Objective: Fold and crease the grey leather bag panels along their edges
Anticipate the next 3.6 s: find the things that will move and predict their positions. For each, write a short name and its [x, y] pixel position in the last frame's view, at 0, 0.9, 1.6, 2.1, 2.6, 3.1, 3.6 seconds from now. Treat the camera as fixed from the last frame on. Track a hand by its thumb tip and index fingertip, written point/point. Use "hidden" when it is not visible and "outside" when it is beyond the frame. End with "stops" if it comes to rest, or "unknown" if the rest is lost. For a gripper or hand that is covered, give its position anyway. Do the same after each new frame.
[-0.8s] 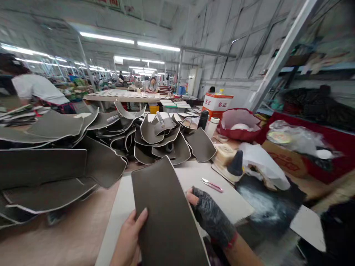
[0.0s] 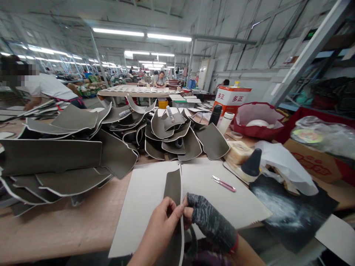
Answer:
grey leather bag panel: [174, 214] [174, 214] [178, 202] [173, 213] [172, 202] [180, 202] [186, 213]
left hand: [181, 205]/[176, 215] [175, 197]/[173, 210] [160, 190]/[161, 203] [165, 188]/[165, 200] [167, 186]/[168, 197] [162, 192]/[159, 175] [163, 205]/[168, 208]
right hand: [182, 209]/[184, 215] [184, 201]/[187, 204] [198, 185]/[202, 191] [184, 216]/[182, 201] [188, 204]/[186, 199] [207, 188]/[197, 183] [204, 182]/[201, 182]

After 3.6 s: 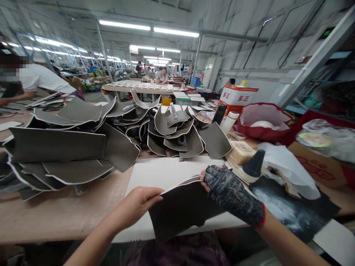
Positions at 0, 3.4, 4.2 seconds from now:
grey leather bag panel: [215, 141] [211, 142] [170, 203]
left hand: [164, 198]/[168, 201] [188, 174]/[186, 167] [164, 191]/[155, 183]
right hand: [206, 178]/[202, 178] [225, 128]/[223, 130] [186, 197]/[186, 199]

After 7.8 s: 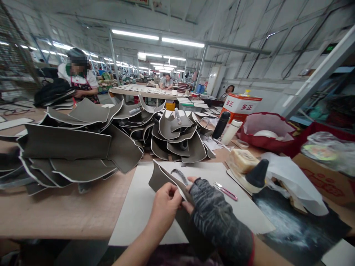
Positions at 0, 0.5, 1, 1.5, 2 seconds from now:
grey leather bag panel: [180, 207] [195, 201] [198, 211] [197, 224] [191, 223]
left hand: [182, 190]/[180, 195] [173, 191]/[176, 180] [174, 198]/[178, 199] [192, 200]/[194, 205] [186, 196]/[184, 205]
right hand: [187, 195]/[187, 186] [214, 186]/[214, 191] [213, 187]/[216, 188] [211, 205]/[211, 199] [214, 199]/[213, 195]

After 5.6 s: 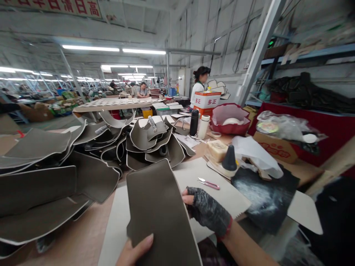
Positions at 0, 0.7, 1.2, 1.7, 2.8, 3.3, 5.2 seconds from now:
grey leather bag panel: [160, 216] [161, 225] [160, 229] [159, 232] [163, 233] [165, 224] [171, 224]
left hand: [153, 229]/[154, 222] [172, 209]/[164, 223] [172, 219]/[164, 227] [168, 228]/[164, 232] [167, 224]/[166, 236] [163, 227]/[162, 235] [154, 220]/[161, 221]
right hand: [182, 199]/[182, 203] [170, 213]/[172, 214] [168, 212]/[171, 215] [166, 214]/[169, 217] [163, 223]/[170, 237] [175, 211]/[169, 201] [192, 196]/[194, 202]

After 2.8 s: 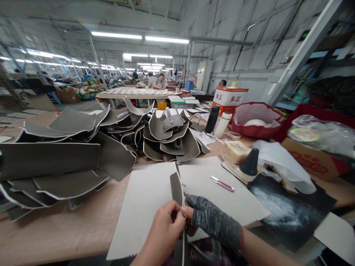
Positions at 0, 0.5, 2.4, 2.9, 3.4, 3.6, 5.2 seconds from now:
grey leather bag panel: [179, 218] [180, 210] [188, 212] [191, 226] [191, 227] [191, 224] hidden
left hand: [183, 211]/[182, 222] [178, 213]/[177, 220] [172, 204]/[177, 207] [186, 204]/[185, 217] [184, 202]/[178, 217] [184, 203]/[179, 217] unknown
right hand: [180, 209]/[185, 223] [191, 201]/[184, 191] [211, 190]/[212, 197] [210, 201]/[203, 193] [210, 202]/[214, 204] [209, 200]/[211, 201] [192, 126]/[195, 125]

